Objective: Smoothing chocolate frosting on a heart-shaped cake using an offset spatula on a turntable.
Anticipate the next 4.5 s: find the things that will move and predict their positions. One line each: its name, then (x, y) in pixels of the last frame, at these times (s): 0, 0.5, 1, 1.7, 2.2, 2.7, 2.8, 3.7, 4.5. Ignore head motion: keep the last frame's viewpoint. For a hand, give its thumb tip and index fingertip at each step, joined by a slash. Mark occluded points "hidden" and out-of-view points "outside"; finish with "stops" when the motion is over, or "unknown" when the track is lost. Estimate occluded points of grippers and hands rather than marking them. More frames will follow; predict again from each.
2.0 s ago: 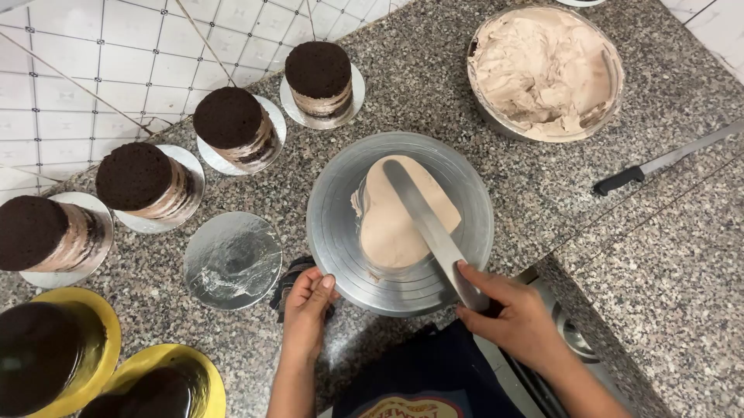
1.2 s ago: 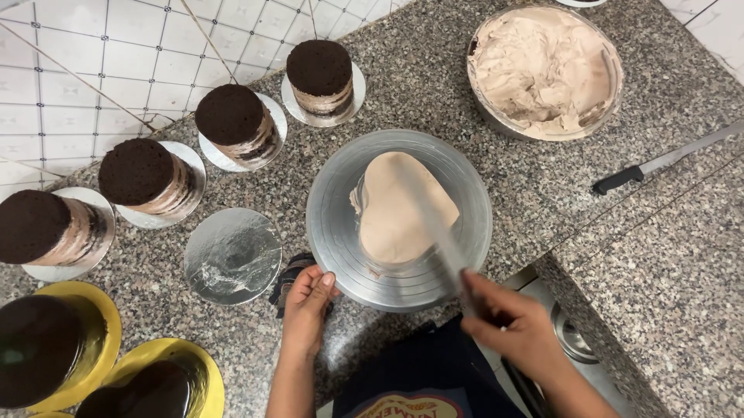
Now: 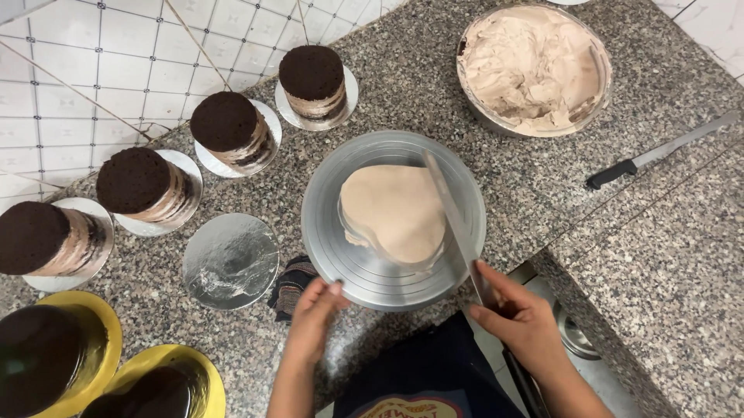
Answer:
metal spatula with black handle: (474, 269) (450, 278) (478, 269) (414, 305) (569, 198) (530, 130) (529, 162) (252, 330) (433, 318)
dark crumpled cloth: (292, 287) (292, 287) (292, 287) (292, 287) (312, 286) (326, 296) (330, 300) (290, 341) (286, 283)
left hand: (343, 290)/(351, 281) (364, 301)/(372, 296) (346, 292)/(354, 282) (380, 312)/(389, 304) (324, 291)/(298, 268) (347, 304)/(316, 278) (352, 308)/(328, 276) (317, 347)/(262, 290) (324, 284)/(303, 266)
right hand: (474, 312)/(480, 264) (452, 324)/(453, 275) (476, 308)/(480, 258) (439, 349)/(420, 301) (573, 195)/(562, 186) (516, 162)/(535, 134) (513, 188)/(532, 164) (338, 381)/(308, 347) (472, 339)/(453, 349)

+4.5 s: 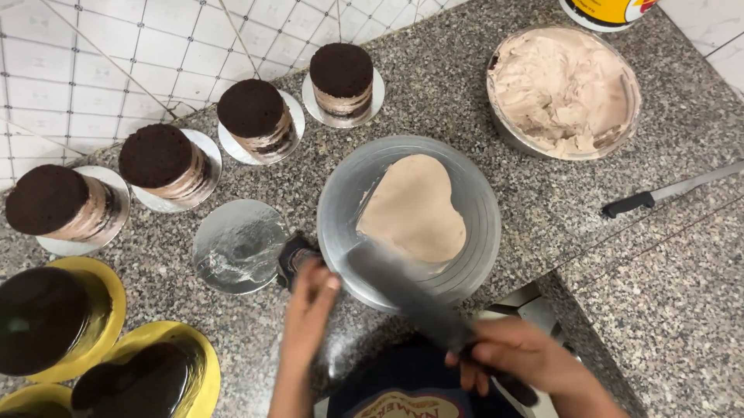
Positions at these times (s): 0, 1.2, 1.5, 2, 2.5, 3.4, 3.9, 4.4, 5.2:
metal spatula with black handle: (442, 325) (422, 162) (456, 72) (461, 75) (455, 96) (431, 160) (440, 168) (467, 174) (444, 209)
heart-shaped cake with pale frosting: (413, 210) (407, 229) (405, 223) (398, 229) (398, 229) (379, 230) (372, 230) (380, 227) (380, 222)
left hand: (335, 277)/(316, 257) (365, 295)/(372, 283) (366, 296)/(374, 287) (370, 298)/(378, 289) (371, 298)/(378, 287) (367, 294)/(367, 278) (358, 289)/(358, 274) (364, 291)/(366, 278) (355, 286)/(355, 274)
right hand: (479, 351)/(458, 358) (439, 219)/(380, 187) (413, 169)/(413, 161) (422, 166)/(439, 161) (421, 188)/(438, 176) (417, 242)/(421, 239) (435, 239)/(434, 234) (461, 245)/(456, 237) (440, 271)/(431, 250)

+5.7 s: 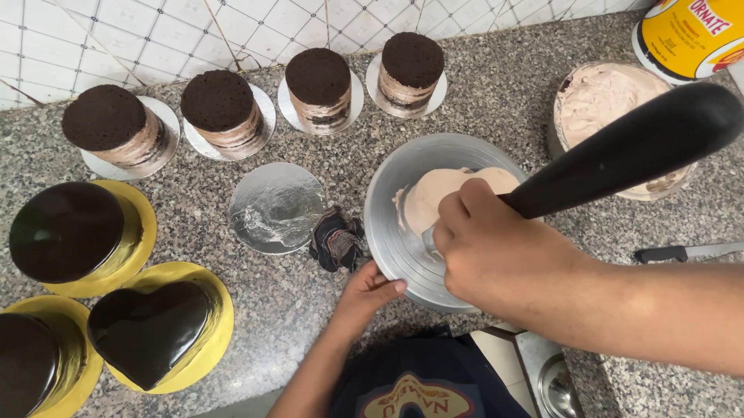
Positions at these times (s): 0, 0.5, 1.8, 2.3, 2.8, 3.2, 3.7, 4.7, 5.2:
metal spatula with black handle: (521, 202) (528, 204) (521, 160) (533, 204) (536, 198) (521, 168) (543, 209) (509, 165) (495, 140)
left hand: (402, 285)/(403, 267) (388, 270)/(388, 255) (384, 266)/(387, 254) stops
right hand: (510, 260)/(506, 241) (522, 266)/(523, 247) (499, 226)/(495, 226) (517, 260)/(518, 247) (522, 249)/(511, 235) (520, 224)/(510, 214) (529, 258)/(521, 238) (506, 225)/(498, 212) (480, 195)/(486, 193)

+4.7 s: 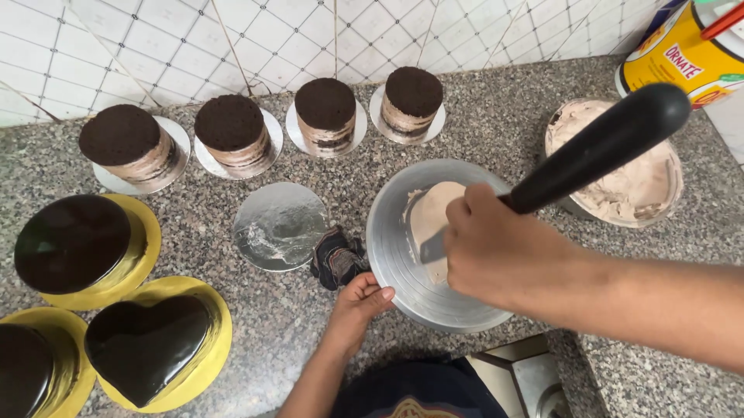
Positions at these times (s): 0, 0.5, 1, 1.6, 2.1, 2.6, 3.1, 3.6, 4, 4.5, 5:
metal spatula with black handle: (517, 200) (505, 176) (486, 179) (514, 219) (517, 184) (539, 234) (510, 181) (566, 112) (594, 251) (572, 321) (394, 294)
round metal turntable: (452, 245) (454, 244) (452, 242) (449, 241) (451, 241) (453, 241) (451, 239) (446, 238) (451, 234) (469, 236) (469, 236)
dark crumpled cloth: (337, 258) (337, 258) (337, 258) (337, 258) (337, 258) (337, 258) (337, 258) (337, 258) (337, 258) (343, 253) (321, 304)
left hand: (389, 289)/(392, 279) (389, 288)/(392, 279) (389, 288)/(392, 278) (387, 288)/(391, 278) (385, 287)/(388, 276) (386, 286)/(388, 275) (385, 286)/(386, 274) (382, 285)/(386, 276) (382, 292)/(386, 282) (368, 283)/(356, 240) (312, 303)/(333, 251)
right hand: (515, 257)/(507, 244) (490, 228)/(496, 226) (478, 230)/(484, 232) (507, 275)/(506, 257) (517, 245)/(511, 233) (525, 285)/(519, 262) (502, 226)/(494, 216) (557, 145)/(525, 112) (576, 255)/(601, 233) (555, 329)/(581, 308) (408, 346)/(399, 293)

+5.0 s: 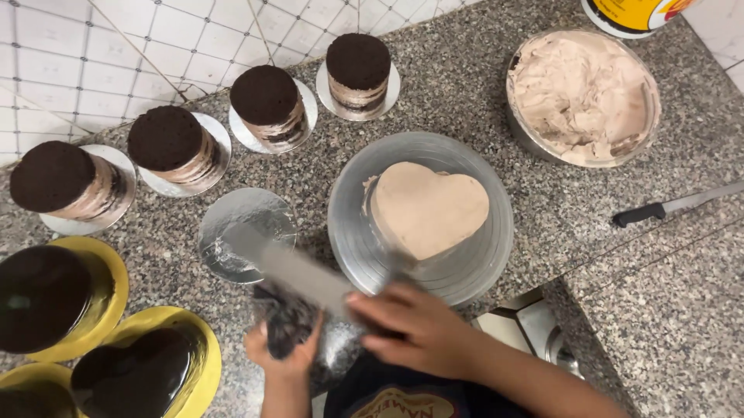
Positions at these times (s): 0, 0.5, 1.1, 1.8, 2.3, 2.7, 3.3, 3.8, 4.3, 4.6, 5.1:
metal spatula with black handle: (346, 300) (323, 330) (481, 202) (420, 98) (420, 113) (426, 136) (444, 170) (502, 175) (459, 167) (511, 144) (710, 234)
round metal turntable: (420, 219) (420, 219) (410, 226) (401, 229) (400, 230) (401, 231) (402, 231) (404, 231) (404, 236) (406, 237) (410, 225)
heart-shaped cake with pale frosting: (428, 210) (428, 210) (428, 210) (428, 210) (428, 210) (428, 210) (428, 210) (428, 210) (420, 225) (420, 222) (419, 211)
dark crumpled cloth: (286, 317) (278, 328) (310, 258) stops
left hand: (266, 324)/(282, 264) (287, 315)/(253, 267) (349, 273)/(346, 258) (354, 276)/(358, 265) (353, 276)/(357, 265) (353, 275)/(358, 265) (353, 275)/(359, 265) (359, 282)/(365, 273) (363, 290)/(371, 284) (356, 289)/(366, 283) (356, 293)/(363, 287)
right hand: (370, 349)/(349, 299) (362, 360)/(333, 330) (498, 226)/(441, 217) (402, 180)/(410, 170) (407, 189)/(415, 181) (417, 205)/(417, 201) (445, 239)/(439, 233) (479, 258)/(469, 249) (516, 181)/(463, 163) (554, 157)/(515, 149) (685, 211)/(674, 197)

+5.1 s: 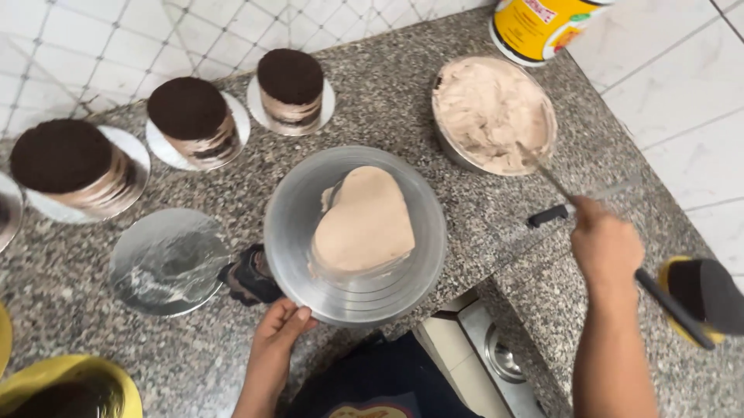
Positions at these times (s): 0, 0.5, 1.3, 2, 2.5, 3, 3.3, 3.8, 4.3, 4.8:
metal spatula with black handle: (599, 228) (507, 268) (460, 333) (497, 354) (485, 254) (520, 221) (393, 230) (356, 226) (349, 201) (349, 193)
round metal turntable: (355, 235) (358, 238) (354, 239) (353, 241) (352, 236) (352, 241) (345, 239) (350, 249) stops
heart-shaped cake with pale frosting: (363, 222) (386, 219) (394, 221) (387, 225) (374, 221) (333, 239) (317, 245) (312, 258) stops
left hand: (302, 310)/(309, 302) (293, 300)/(301, 297) (306, 316)/(313, 311) (289, 307)/(293, 308) (303, 316)/(311, 308) (313, 322)/(319, 311) (305, 318)/(311, 305) (294, 304)/(298, 292) stops
right hand: (580, 210)/(572, 199) (513, 282)/(506, 268) (464, 344)/(455, 322) (492, 357)/(487, 331) (475, 268)/(488, 244) (541, 235)/(535, 223) (425, 250)/(394, 243) (374, 245)/(340, 228) (359, 220)/(357, 210) (375, 221)/(360, 212)

